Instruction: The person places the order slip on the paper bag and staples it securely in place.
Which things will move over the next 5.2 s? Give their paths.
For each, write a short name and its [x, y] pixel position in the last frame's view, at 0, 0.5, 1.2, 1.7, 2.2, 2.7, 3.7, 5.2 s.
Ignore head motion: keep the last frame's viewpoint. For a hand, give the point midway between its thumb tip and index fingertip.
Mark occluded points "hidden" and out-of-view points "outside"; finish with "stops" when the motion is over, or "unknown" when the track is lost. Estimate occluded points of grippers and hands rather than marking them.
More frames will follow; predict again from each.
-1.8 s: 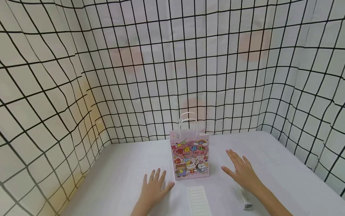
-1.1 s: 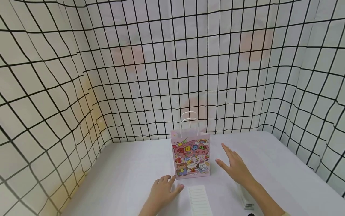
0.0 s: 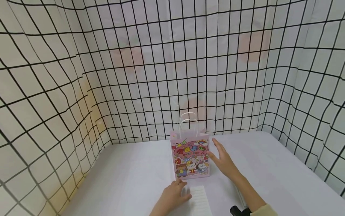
white lined order slip: [199, 202] [199, 202] [199, 202] [199, 202] [200, 202] [200, 202] [197, 202] [191, 178]
left hand: [191, 190] [194, 189] [195, 189] [195, 189] [195, 194] [195, 194] [195, 189] [190, 163]
right hand: [213, 145] [211, 140] [209, 133] [208, 132] [206, 131] [205, 131] [204, 134] [203, 137]

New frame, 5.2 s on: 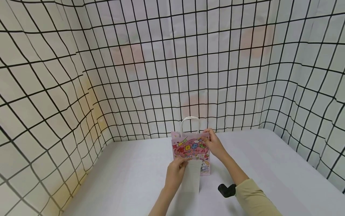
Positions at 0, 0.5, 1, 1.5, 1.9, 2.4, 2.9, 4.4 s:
white lined order slip: [191, 176] [193, 167] [193, 162] [191, 157] stops
left hand: [191, 160] [191, 155] [190, 151] [187, 147] [188, 145] [187, 144] [187, 143] [183, 141]

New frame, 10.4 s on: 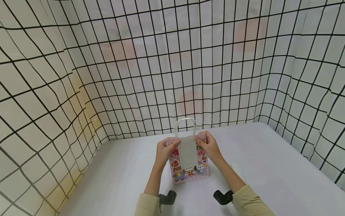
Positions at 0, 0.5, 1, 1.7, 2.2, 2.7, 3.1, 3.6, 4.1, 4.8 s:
right hand: [199, 137] [202, 135] [210, 139] [220, 148] [228, 155] [237, 163] [247, 170] [249, 175] [244, 181] [243, 187]

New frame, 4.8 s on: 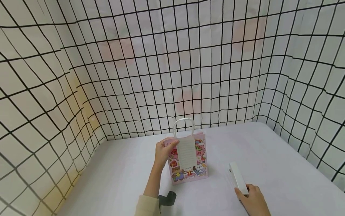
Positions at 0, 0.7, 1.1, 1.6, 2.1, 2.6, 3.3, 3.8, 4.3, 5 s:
white stapler: [238, 179] [238, 177] [238, 176] [234, 175] [225, 178] [228, 171] [227, 161] [225, 152] [221, 141] [218, 131]
right hand: [242, 186] [243, 181] [245, 177] [246, 173] [238, 175] [237, 166] [228, 154] [223, 146] [222, 134] [216, 125]

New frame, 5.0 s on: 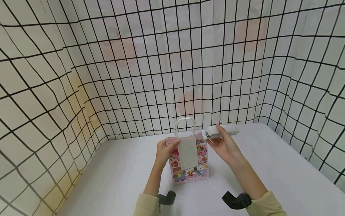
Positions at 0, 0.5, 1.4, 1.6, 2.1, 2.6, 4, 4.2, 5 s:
white stapler: [220, 131] [217, 121] [208, 115] [205, 114] [197, 117] [191, 119] [185, 126] stops
right hand: [218, 125] [212, 118] [202, 115] [199, 116] [193, 119] [189, 122] [185, 129] stops

